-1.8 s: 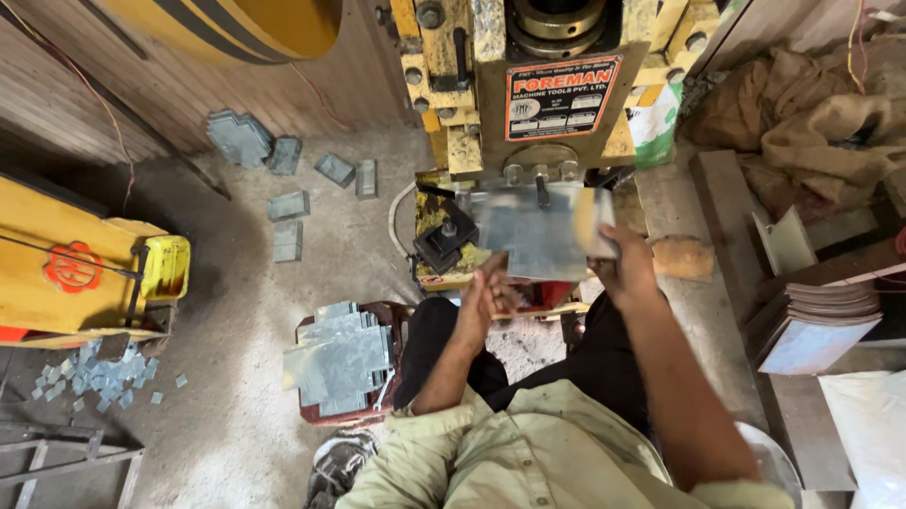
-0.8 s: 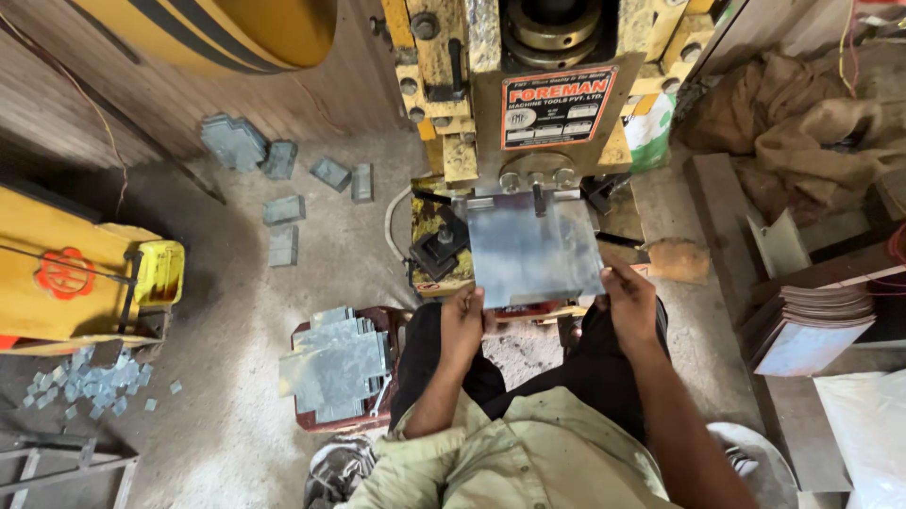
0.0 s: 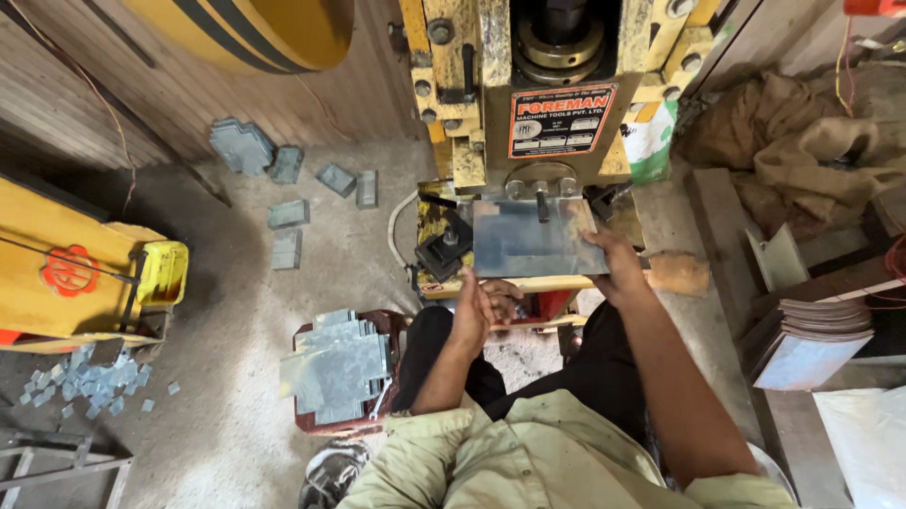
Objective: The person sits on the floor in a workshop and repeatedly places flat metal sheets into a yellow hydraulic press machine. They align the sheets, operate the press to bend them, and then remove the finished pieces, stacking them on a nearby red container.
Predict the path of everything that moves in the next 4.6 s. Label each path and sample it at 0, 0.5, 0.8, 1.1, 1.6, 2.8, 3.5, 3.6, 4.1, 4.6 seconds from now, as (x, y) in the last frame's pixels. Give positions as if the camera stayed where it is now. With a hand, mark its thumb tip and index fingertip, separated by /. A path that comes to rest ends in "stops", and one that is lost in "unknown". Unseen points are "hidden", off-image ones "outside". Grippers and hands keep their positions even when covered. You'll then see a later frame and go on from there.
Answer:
notched metal sheet (folds into a tray): (538, 238) (550, 243) (536, 245) (535, 246) (545, 247) (539, 222) (535, 222) (533, 222) (546, 224) (477, 320)
left hand: (467, 268)/(512, 281) (506, 274)/(505, 267) (486, 274)/(486, 263) (485, 288)/(496, 283) (543, 312)/(544, 318) (504, 264)/(494, 237) (499, 258)/(473, 240) (497, 257)/(469, 241) (510, 273)/(480, 230) (427, 336)/(418, 335)
right hand: (596, 233)/(584, 231) (559, 283)/(557, 290) (543, 287)/(531, 299) (543, 286)/(533, 291) (555, 302)/(550, 297) (566, 256)/(596, 215) (559, 255)/(592, 216) (558, 254)/(594, 215) (581, 256)/(586, 237) (518, 335)/(524, 309)

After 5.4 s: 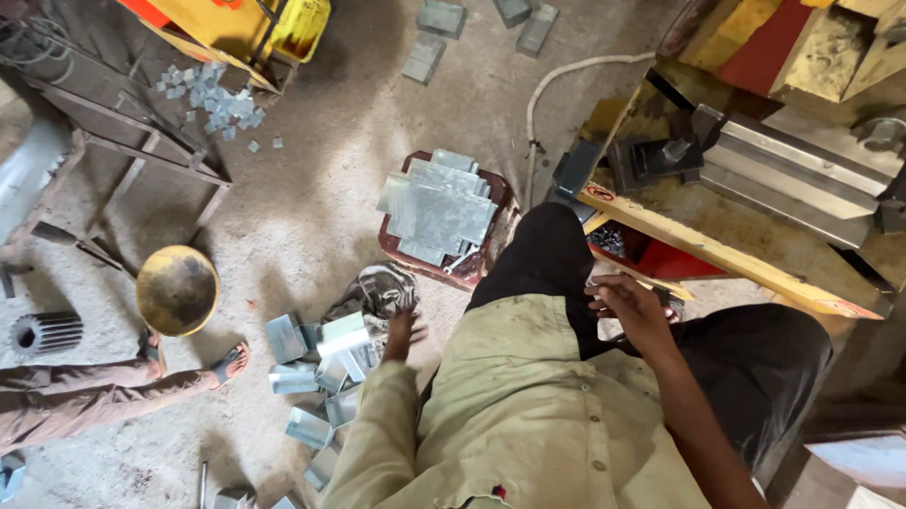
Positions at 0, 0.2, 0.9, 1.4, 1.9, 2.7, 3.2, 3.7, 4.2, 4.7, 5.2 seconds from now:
notched metal sheet (folds into a tray): (344, 339) (322, 231) stops
notched metal sheet (folds into a tray): (437, 209) (437, 209) (437, 209) (435, 203) (430, 203) (621, 235) (724, 217) (733, 209) (740, 206) (747, 205) (738, 196)
left hand: (414, 295)/(416, 293) (460, 246)/(444, 225) (484, 220)/(488, 196) (445, 234)/(426, 222) (421, 213)/(401, 218) (569, 214)/(569, 201) (663, 222)/(665, 217) (667, 187)/(675, 198) (654, 179)/(680, 212) (710, 237)/(720, 210) (666, 209)/(669, 210)
right hand: (605, 293)/(597, 284) (619, 292)/(611, 283) (638, 306)/(635, 295) (631, 299)/(627, 291) (641, 303)/(634, 293) (678, 320)/(686, 282) (785, 287)/(825, 265) (855, 279)/(830, 248) (904, 247)/(838, 219) (738, 336)/(699, 319) (793, 284)/(824, 259)

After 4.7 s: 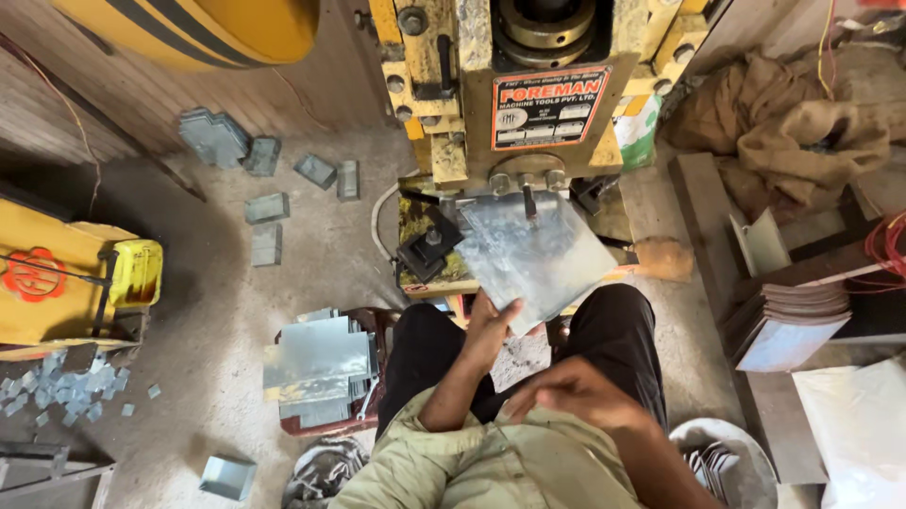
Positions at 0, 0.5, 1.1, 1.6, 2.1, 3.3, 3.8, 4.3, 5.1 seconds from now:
notched metal sheet (folds into a tray): (535, 257) (528, 254) (532, 256) (559, 240) (523, 248) (524, 236) (559, 276) (528, 235) (523, 230)
left hand: (512, 301)/(512, 276) (474, 298)/(481, 295) (464, 290)/(480, 286) (473, 289)/(500, 273) (489, 294)/(481, 274) (533, 251)/(543, 273) (476, 267)/(502, 278) (485, 275)/(469, 245) (478, 275)/(460, 249)
right hand: (550, 373)/(524, 374) (590, 297)/(596, 268) (622, 267)/(595, 263) (607, 248)/(602, 239) (542, 291)/(536, 294) (578, 282)/(556, 284) (620, 263)/(615, 239) (554, 271)/(586, 242) (560, 265)/(581, 232)

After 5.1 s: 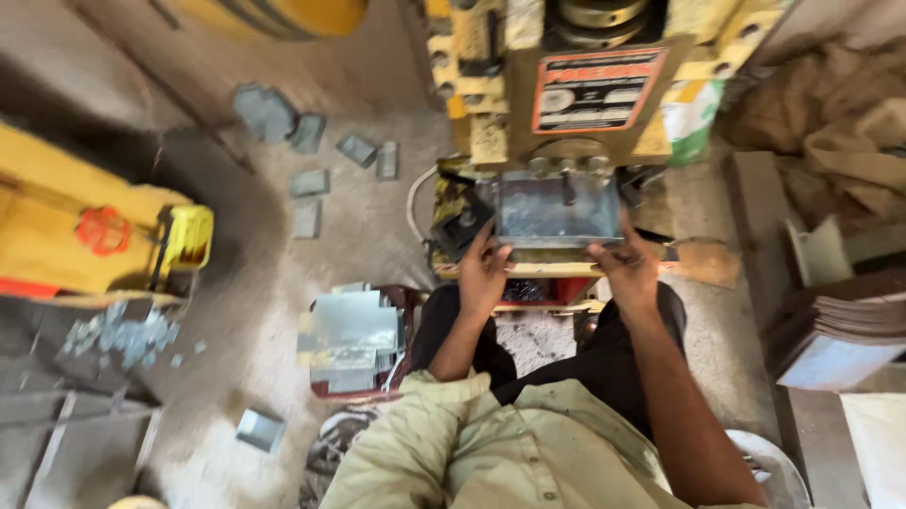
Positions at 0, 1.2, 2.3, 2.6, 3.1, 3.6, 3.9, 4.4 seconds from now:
notched metal sheet (folds into a tray): (558, 209) (484, 331) (340, 467) hidden hidden hidden hidden hidden
notched metal sheet (folds into a tray): (348, 336) (348, 336) (344, 328) (346, 329) (343, 320) (425, 310) (496, 295) (520, 340)
left hand: (507, 251)/(491, 223) (433, 353)/(423, 349) (375, 353)/(360, 347) (370, 360)/(361, 355) (362, 345)/(360, 343) (343, 280)/(355, 289) (420, 277)/(432, 280) (459, 314)/(512, 359)
right hand: (593, 248)/(619, 216) (521, 334)/(528, 314) (493, 345)/(488, 342) (504, 344)/(498, 341) (486, 343)/(481, 339) (495, 316)/(488, 297) (555, 320)/(549, 300) (609, 360)/(601, 343)

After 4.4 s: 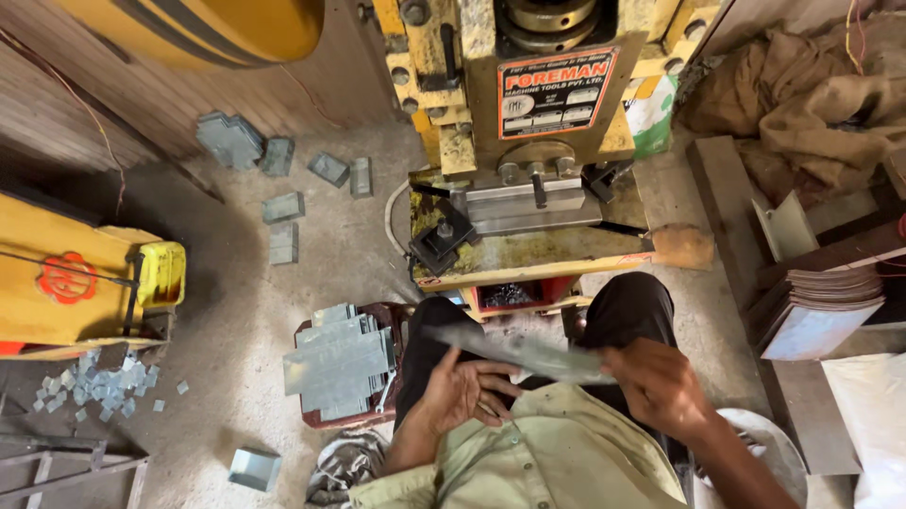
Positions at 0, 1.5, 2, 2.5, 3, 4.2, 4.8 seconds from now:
notched metal sheet (folds into a tray): (521, 353) (539, 243) (546, 237) (549, 252) (544, 242) (572, 224) (530, 228)
left hand: (455, 332)/(514, 372) (478, 276)/(490, 269) (453, 269)/(487, 257) (522, 289)/(518, 264) (491, 283)/(496, 284) (499, 271)/(520, 258) (478, 276)/(475, 261)
right hand: (615, 364)/(605, 348) (612, 249)/(600, 238) (632, 207)/(590, 216) (560, 376)/(547, 374) (604, 270)/(615, 239) (614, 241)/(621, 229) (544, 272)/(530, 285)

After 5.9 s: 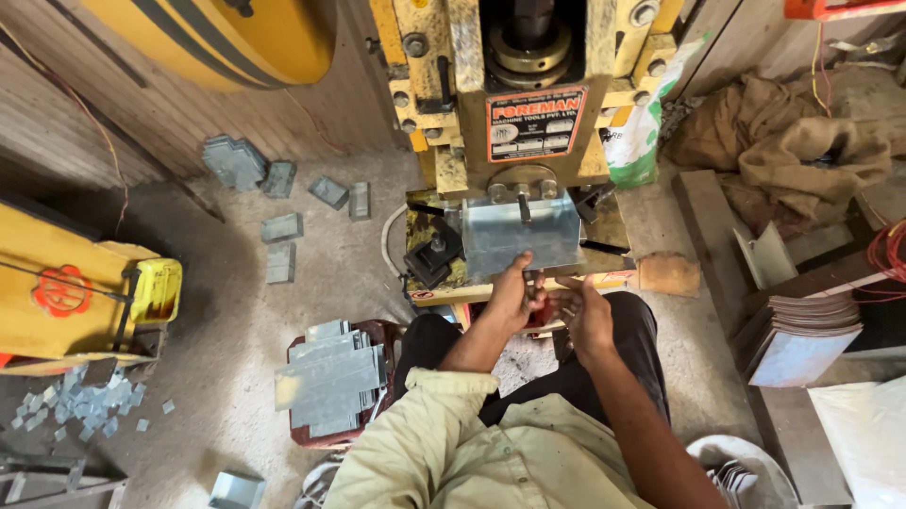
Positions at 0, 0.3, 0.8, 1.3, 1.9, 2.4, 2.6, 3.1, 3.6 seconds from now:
notched metal sheet (folds into a tray): (521, 236) (544, 293) (530, 263) (527, 231) (534, 225) (516, 306) (448, 358) outside outside
left hand: (529, 253)/(541, 264) (503, 296)/(518, 306) (486, 320)/(485, 282) (485, 271)/(470, 240) (498, 261)/(466, 232) (462, 347)/(465, 341) (410, 382)/(402, 378) outside (333, 414)/(333, 423)
right hand: (591, 278)/(560, 280) (634, 273)/(592, 260) (556, 293)/(604, 263) (551, 262)/(582, 227) (555, 255)/(597, 219) (576, 297)/(579, 291) (500, 348)/(500, 332) (426, 402)/(420, 398) (461, 377)/(455, 374)

